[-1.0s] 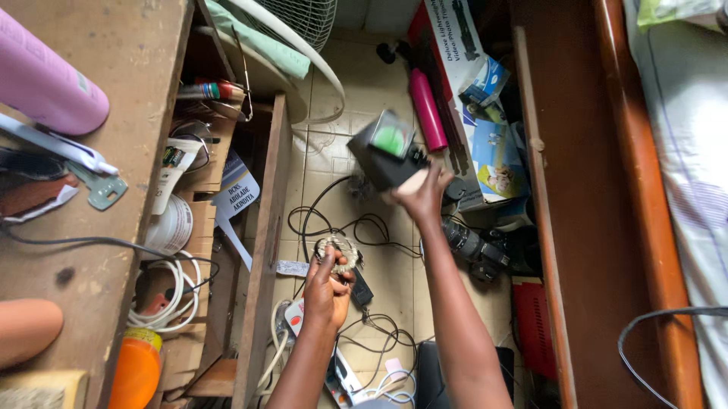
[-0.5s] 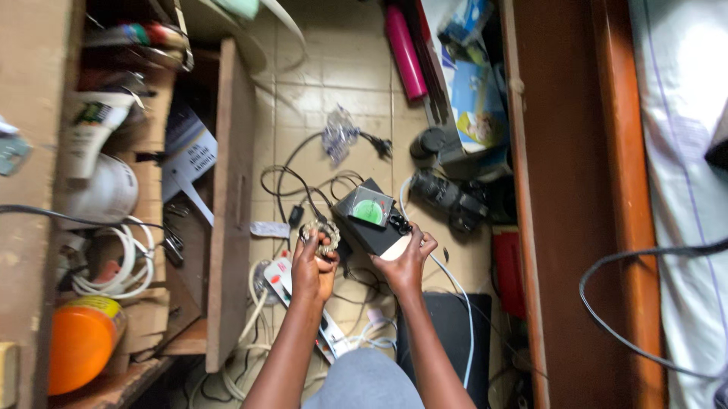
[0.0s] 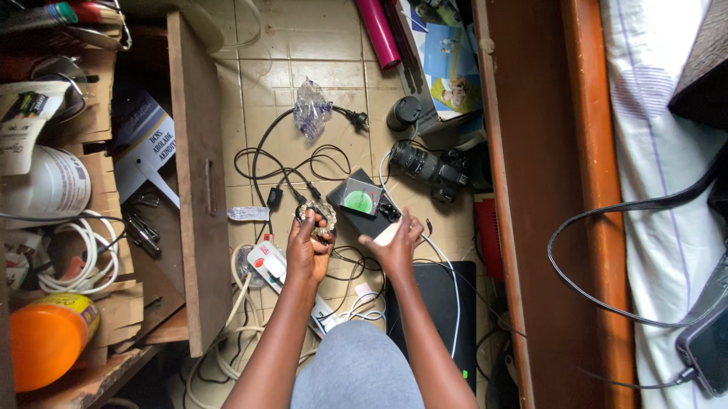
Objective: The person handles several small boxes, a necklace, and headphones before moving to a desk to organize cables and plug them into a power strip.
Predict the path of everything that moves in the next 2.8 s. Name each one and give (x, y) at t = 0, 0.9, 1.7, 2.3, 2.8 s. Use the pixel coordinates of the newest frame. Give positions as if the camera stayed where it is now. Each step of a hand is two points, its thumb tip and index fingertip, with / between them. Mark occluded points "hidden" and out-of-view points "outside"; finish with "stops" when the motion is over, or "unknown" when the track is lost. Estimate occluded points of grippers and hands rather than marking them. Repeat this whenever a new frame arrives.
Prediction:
coiled beaded necklace: (316, 216) (229, 235) (188, 249) (275, 238) (265, 229)
flat black box with a pale end: (365, 210) (317, 274) stops
small clear box with green disc: (359, 199) (326, 218) (344, 205) (353, 199) (291, 223)
small black beaded item: (389, 211) hidden (290, 186) (249, 231) (253, 225)
left hand: (308, 212)/(311, 215) (224, 232)/(225, 230) (193, 248)/(189, 245) (284, 235)/(279, 234) (282, 231)/(272, 226)
right hand: (361, 240)/(409, 208) (330, 230)/(332, 211) (285, 155)/(276, 154) (355, 218)/(376, 186) (293, 256)/(317, 223)

